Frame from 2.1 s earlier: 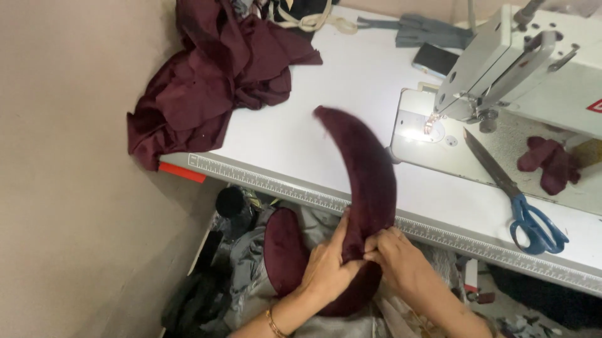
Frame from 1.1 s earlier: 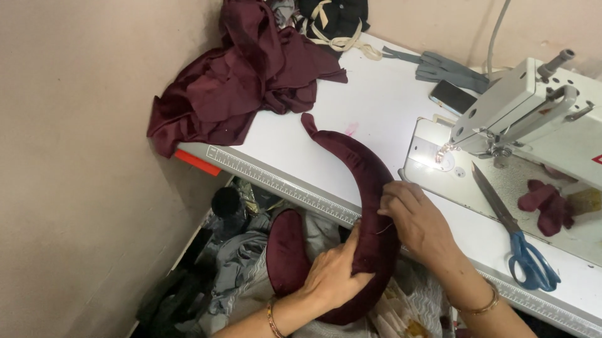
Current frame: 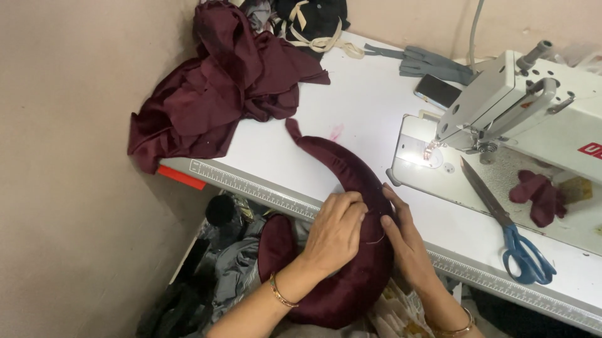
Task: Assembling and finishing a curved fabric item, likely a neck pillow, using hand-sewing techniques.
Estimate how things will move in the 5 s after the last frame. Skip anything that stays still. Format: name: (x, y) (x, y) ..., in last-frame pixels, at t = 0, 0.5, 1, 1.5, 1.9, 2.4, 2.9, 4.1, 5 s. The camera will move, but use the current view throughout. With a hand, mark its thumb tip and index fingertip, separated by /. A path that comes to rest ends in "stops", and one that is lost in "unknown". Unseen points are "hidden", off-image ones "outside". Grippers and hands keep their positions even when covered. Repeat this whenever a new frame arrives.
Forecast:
maroon velvet crescent pillow: (372, 261) (382, 270) (385, 271) (378, 276) (362, 268) (350, 261) (373, 268) (365, 271) (360, 258)
left hand: (362, 213)/(363, 206) (358, 243)/(365, 237) (372, 263)/(372, 256) (384, 314)/(371, 277) (359, 285)/(345, 241) (348, 264)/(335, 249) (362, 283)/(357, 252) (353, 317)/(342, 271) (350, 284)/(346, 254)
right hand: (385, 217)/(386, 191) (395, 228)/(378, 206) (389, 242)/(393, 216) (384, 249)/(395, 222) (383, 253)/(394, 221) (360, 266)/(374, 258) (372, 235)/(385, 193) (379, 222)/(398, 198) (363, 283)/(367, 270)

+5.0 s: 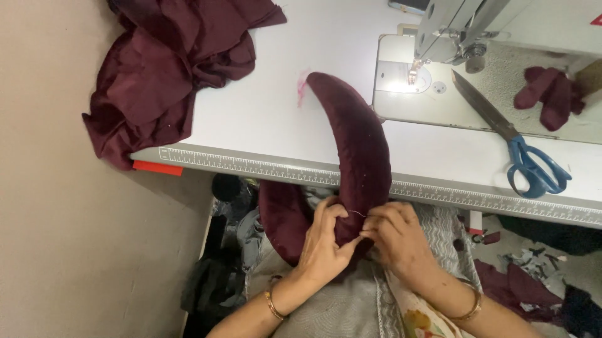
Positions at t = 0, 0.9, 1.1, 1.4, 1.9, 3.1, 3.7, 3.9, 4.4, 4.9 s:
maroon velvet crescent pillow: (359, 211) (413, 216) (418, 222) (415, 226) (407, 226) (411, 235) (406, 233) (408, 233) (403, 230) (402, 228)
left hand: (354, 239)/(343, 211) (288, 138)/(273, 118) (285, 139)/(277, 116) (258, 139)/(265, 115) (265, 126)/(270, 105) (278, 123)/(276, 113) (318, 135)/(319, 121) (316, 132)/(318, 119) (297, 133)/(291, 116) (269, 136)/(266, 122)
right hand: (367, 235)/(368, 222) (421, 210)/(435, 164) (427, 209)/(438, 164) (430, 211)/(436, 167) (413, 217)/(426, 176) (414, 218)/(423, 181) (407, 216)/(422, 178) (408, 216)/(421, 179) (406, 214)/(421, 179) (407, 211)/(425, 177)

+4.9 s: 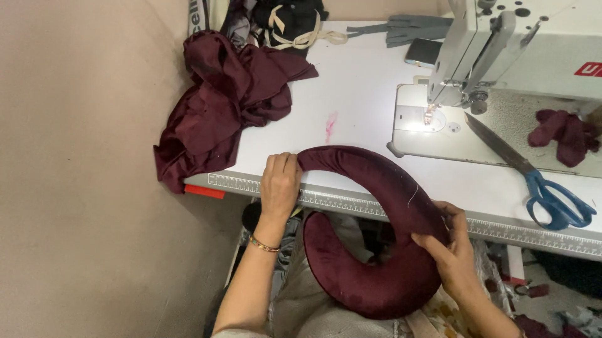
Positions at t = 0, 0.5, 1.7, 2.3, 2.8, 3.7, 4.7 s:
maroon velvet crescent pillow: (414, 252) (414, 246) (377, 233) (383, 250) (381, 261) (393, 270) (387, 276)
left hand: (294, 165)/(292, 153) (302, 158)/(294, 145) (397, 241)/(354, 195) (393, 242)/(372, 220) (387, 285)/(370, 268) (379, 296)/(375, 235) (304, 280)/(298, 270)
right hand: (419, 236)/(436, 205) (419, 234)/(435, 203) (367, 197)/(375, 187) (383, 214)/(384, 195) (384, 268)/(387, 246) (387, 249)/(430, 202) (394, 248)/(401, 190)

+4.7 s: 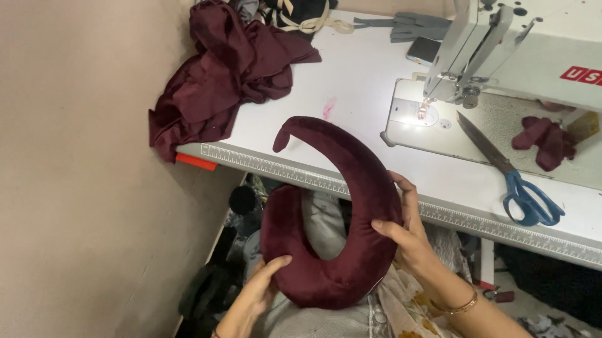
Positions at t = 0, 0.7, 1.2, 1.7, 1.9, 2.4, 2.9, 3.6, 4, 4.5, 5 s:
maroon velvet crescent pillow: (367, 255) (307, 163) (324, 137) (320, 140) (322, 132) (325, 97) (325, 89) (328, 81) (334, 65) (369, 85) (364, 91)
left hand: (286, 255)/(281, 248) (322, 101)/(299, 66) (326, 111)/(305, 81) (323, 121)/(310, 75) (328, 112)/(319, 66) (324, 126)/(316, 89) (322, 125)/(320, 87) (311, 84)/(309, 64) (329, 150)/(282, 115) (288, 129)/(275, 87) (286, 150)/(262, 115)
right hand: (378, 224)/(390, 172) (381, 215)/(385, 203) (337, 166)/(342, 149) (432, 212)/(445, 205) (411, 214)/(413, 169) (324, 192)/(329, 161) (381, 223)/(399, 214) (339, 224)/(339, 199) (380, 119)/(391, 93) (357, 174)/(376, 160) (284, 134)/(277, 132)

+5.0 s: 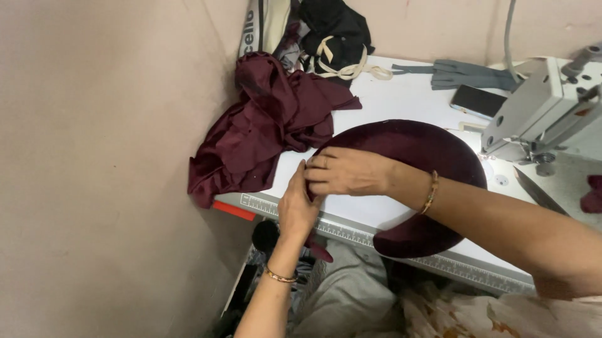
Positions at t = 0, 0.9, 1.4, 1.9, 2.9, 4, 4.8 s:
maroon velvet crescent pillow: (409, 143) (418, 133) (427, 135) (402, 133) (413, 131) (415, 132) (425, 126)
left hand: (322, 195)/(299, 160) (319, 198)/(298, 164) (337, 177)/(307, 133) (333, 155)/(317, 134) (309, 212)/(297, 180) (404, 152)/(413, 109) (419, 146)/(409, 114)
right hand: (326, 184)/(319, 182) (368, 159)/(356, 149) (372, 158)/(365, 149) (422, 155)/(427, 155) (345, 163)/(324, 168) (430, 145)/(437, 138) (494, 195)/(496, 182)

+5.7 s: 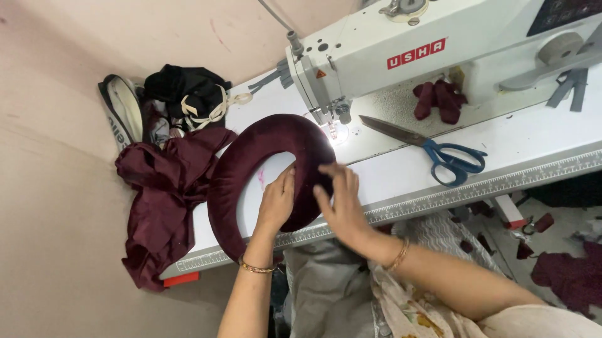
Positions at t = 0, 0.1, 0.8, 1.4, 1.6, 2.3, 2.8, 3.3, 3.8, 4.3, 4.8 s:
maroon velvet crescent pillow: (273, 133) (273, 133) (275, 137) (259, 133) (301, 142) (295, 182) (288, 170) (276, 165) (270, 164) (264, 161) (262, 158)
left hand: (290, 170)/(293, 163) (291, 170)/(295, 165) (239, 189)/(208, 176) (270, 228)/(273, 210) (310, 238)/(331, 226) (223, 196)/(202, 177) (242, 196)/(226, 161) (240, 201)/(219, 168) (224, 235)/(215, 212) (236, 238)/(240, 218) (252, 243)/(246, 215)
right hand: (311, 198)/(317, 182) (299, 259)/(299, 252) (352, 199)/(339, 155) (256, 200)/(232, 163) (273, 197)/(265, 184) (256, 168)/(246, 162) (311, 295)/(317, 285) (312, 282)/(288, 264) (348, 242)/(319, 224) (325, 254)/(304, 251) (266, 262)/(251, 241)

